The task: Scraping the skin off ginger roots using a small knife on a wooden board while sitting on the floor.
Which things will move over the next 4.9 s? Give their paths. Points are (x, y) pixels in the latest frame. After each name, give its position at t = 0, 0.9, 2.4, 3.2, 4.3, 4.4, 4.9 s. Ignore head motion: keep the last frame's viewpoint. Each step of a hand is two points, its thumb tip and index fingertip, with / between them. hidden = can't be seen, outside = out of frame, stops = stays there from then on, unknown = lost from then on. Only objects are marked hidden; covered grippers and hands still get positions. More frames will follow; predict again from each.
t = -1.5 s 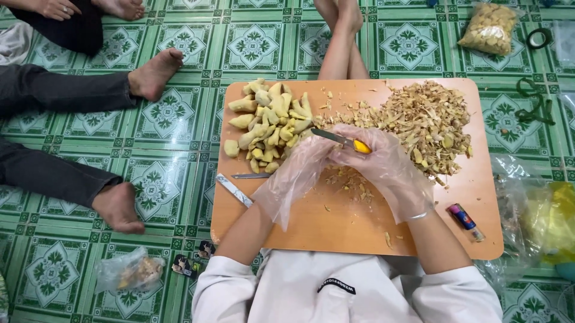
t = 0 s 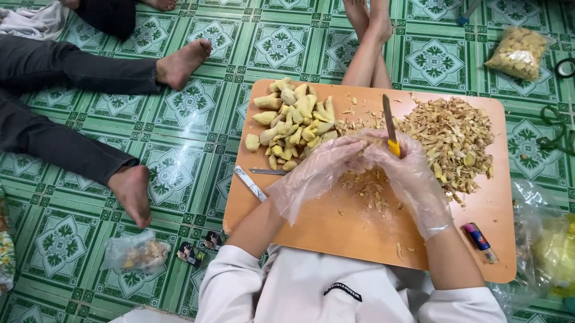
small knife with yellow handle: (390, 126) (385, 129) (496, 167) (359, 165) (361, 158) (362, 157) (357, 156)
small piece of ginger: hidden (347, 138) (344, 137) (341, 139) (354, 145) (356, 145) (354, 151)
left hand: (360, 142)/(367, 137) (344, 129)/(350, 125) (343, 122)/(352, 127) (336, 125)/(348, 126) (348, 131)/(360, 130) (354, 134)/(363, 134) (344, 138)/(357, 136)
right hand: (357, 144)/(373, 149) (401, 130)/(383, 153) (508, 212)/(520, 165) (390, 153)/(403, 181) (393, 152)/(402, 183) (391, 148)/(404, 185) (390, 150)/(397, 177)

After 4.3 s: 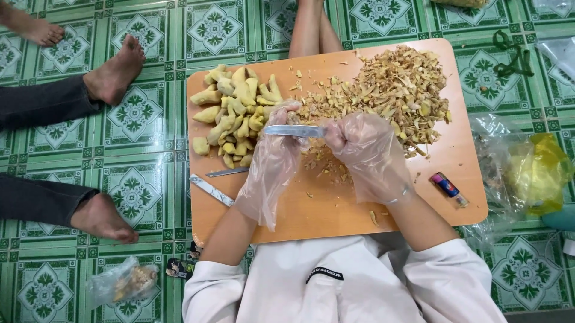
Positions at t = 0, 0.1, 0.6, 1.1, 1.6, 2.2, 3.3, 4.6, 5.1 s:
small knife with yellow handle: (303, 131) (300, 131) (298, 130) (296, 127) (306, 117) (252, 184) (308, 116) (310, 125) (335, 97)
small piece of ginger: (293, 118) (295, 118) (300, 122) (302, 131) (300, 129) (288, 119) (299, 122) (293, 110) (290, 107)
left hand: (283, 105)/(296, 100) (290, 107)/(299, 105) (286, 112)/(300, 106) (280, 136)/(282, 130) (290, 119)/(300, 113) (279, 113)/(284, 103) (295, 117)/(309, 107) (274, 110)/(287, 99) (282, 113)/(283, 98)
right hand: (333, 116)/(349, 146) (326, 114)/(350, 149) (330, 115)/(344, 142) (333, 112)/(348, 133) (343, 102)/(357, 135) (281, 196)/(285, 195) (310, 136)/(312, 128) (340, 113)/(358, 142) (357, 102)/(369, 132)

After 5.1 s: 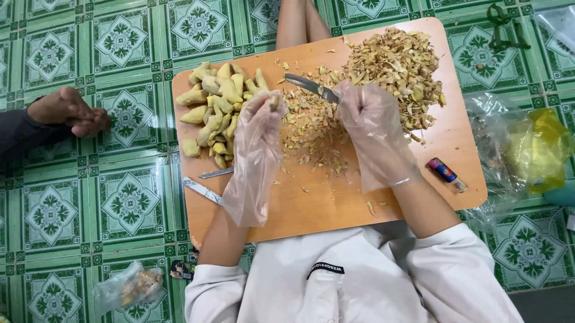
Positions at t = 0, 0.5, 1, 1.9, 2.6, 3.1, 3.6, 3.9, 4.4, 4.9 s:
small knife with yellow handle: (318, 89) (302, 107) (304, 120) (305, 129) (302, 130) (305, 130) (307, 129) (305, 134) (300, 130) (297, 123)
small piece of ginger: (274, 102) (283, 96) (280, 113) (282, 119) (278, 121) (279, 122) (279, 122) (278, 125) (273, 126) (273, 118)
left hand: (267, 108)/(266, 93) (278, 113)/(273, 89) (283, 120)/(281, 90) (300, 129)/(289, 106) (293, 139)/(283, 112) (293, 139)/(283, 103) (290, 135)/(285, 104) (280, 146)/(281, 113) (291, 137)/(282, 107) (292, 131)/(284, 102)
right hand: (342, 92)/(356, 123) (335, 101)/(345, 127) (323, 109)/(352, 129) (332, 115)/(355, 136) (339, 107)/(351, 123) (330, 109)/(355, 130) (339, 112)/(360, 139) (335, 121)/(357, 145) (329, 115)/(352, 133) (330, 105)/(346, 131)

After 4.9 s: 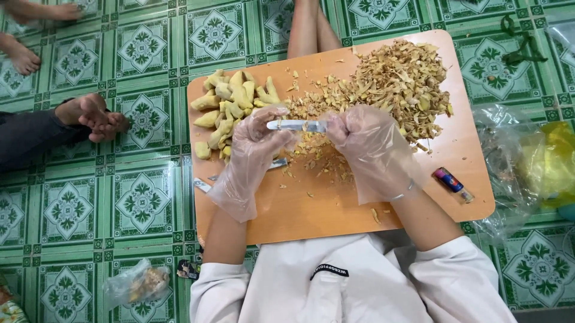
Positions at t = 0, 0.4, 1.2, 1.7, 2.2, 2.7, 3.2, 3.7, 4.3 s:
small knife with yellow handle: (303, 126) (304, 125) (302, 116) (311, 128) (312, 122) (312, 120) (304, 125) (299, 121) (309, 113)
left hand: (298, 133)/(291, 106) (290, 133)/(289, 109) (290, 120)/(284, 101) (290, 146)/(283, 115) (290, 138)/(289, 109) (297, 123)/(291, 105) (293, 118)/(282, 99) (290, 118)/(284, 105) (287, 112)/(286, 110)
right hand: (335, 109)/(350, 135) (339, 110)/(350, 133) (339, 113)/(335, 122) (337, 108)/(366, 134) (343, 104)/(363, 132) (346, 104)/(365, 135) (340, 112)/(357, 143) (333, 112)/(347, 142) (338, 102)/(357, 136)

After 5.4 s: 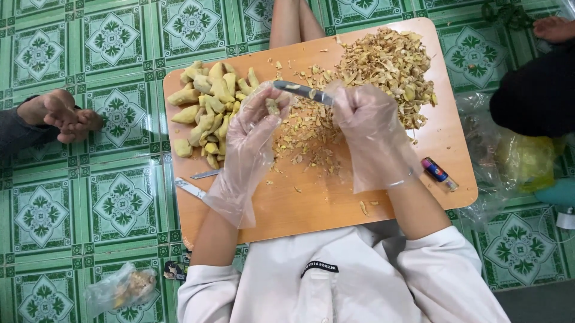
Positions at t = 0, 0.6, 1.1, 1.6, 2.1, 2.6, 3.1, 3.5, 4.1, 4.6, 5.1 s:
small knife with yellow handle: (309, 92) (306, 124) (306, 120) (304, 127) (299, 135) (301, 136) (302, 147) (302, 133) (299, 107) stops
small piece of ginger: (272, 107) (275, 119) (273, 118) (275, 123) (281, 128) (282, 133) (284, 139) (284, 128) (273, 104) (260, 99) (257, 96)
left hand: (277, 116)/(273, 86) (279, 133)/(281, 104) (288, 132)/(281, 101) (289, 132)/(283, 108) (300, 145)/(289, 120) (295, 150)/(292, 135) (292, 155)/(293, 136) (284, 144)/(287, 125) (281, 108)/(273, 93) (266, 100)/(263, 83) (254, 107)/(254, 88)
right hand: (340, 92)/(353, 122) (334, 109)/(350, 127) (331, 104)/(349, 121) (331, 104)/(356, 126) (321, 117)/(342, 134) (319, 110)/(355, 133) (321, 126)/(340, 136) (335, 111)/(347, 135) (328, 108)/(345, 130) (319, 99)/(337, 129) (326, 103)/(339, 126)

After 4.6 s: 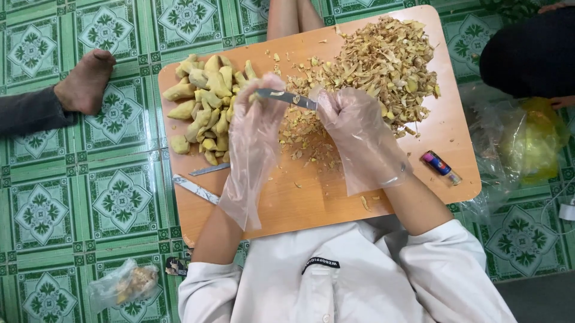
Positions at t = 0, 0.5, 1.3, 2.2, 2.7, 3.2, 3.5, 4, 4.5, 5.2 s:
small knife with yellow handle: (294, 99) (294, 101) (294, 109) (295, 110) (295, 110) (297, 114) (299, 121) (298, 119) (295, 118) (304, 101)
small piece of ginger: (256, 96) (253, 93) (274, 98) (273, 104) (273, 107) (274, 112) (272, 116) (271, 115) (267, 112) (274, 107)
left hand: (262, 97)/(259, 79) (250, 104)/(250, 84) (276, 116)/(274, 83) (284, 113)/(275, 91) (281, 115)/(273, 96) (289, 122)/(278, 107) (279, 124)/(276, 108) (280, 129)/(273, 96) (279, 126)/(268, 108) (280, 117)/(270, 82)
right hand: (318, 94)/(337, 126) (325, 98)/(339, 123) (328, 98)/(346, 123) (327, 90)/(347, 121) (330, 93)/(348, 123) (329, 95)/(350, 122) (324, 102)/(344, 122) (323, 102)/(344, 122) (324, 99)/(345, 126) (341, 95)/(352, 123)

